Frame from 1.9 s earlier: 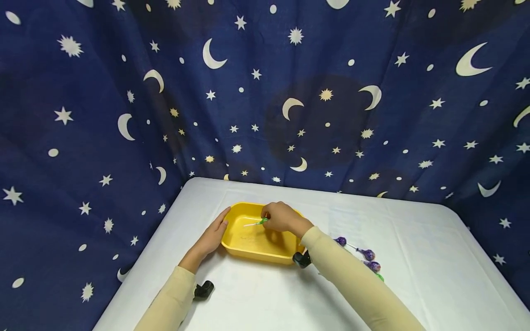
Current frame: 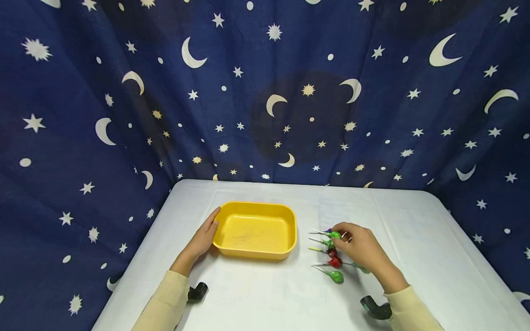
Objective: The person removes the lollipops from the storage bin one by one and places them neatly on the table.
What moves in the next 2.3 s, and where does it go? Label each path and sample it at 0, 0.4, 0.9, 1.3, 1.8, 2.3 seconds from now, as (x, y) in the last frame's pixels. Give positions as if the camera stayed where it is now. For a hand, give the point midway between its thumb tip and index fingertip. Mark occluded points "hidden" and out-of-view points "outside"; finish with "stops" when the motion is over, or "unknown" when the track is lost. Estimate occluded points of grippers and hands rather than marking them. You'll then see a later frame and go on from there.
green lollipop with white stick: (333, 235) (354, 250) (367, 267) (366, 275) stops
right hand: (342, 237) (364, 251) (377, 270) (377, 278) (375, 280) (380, 273)

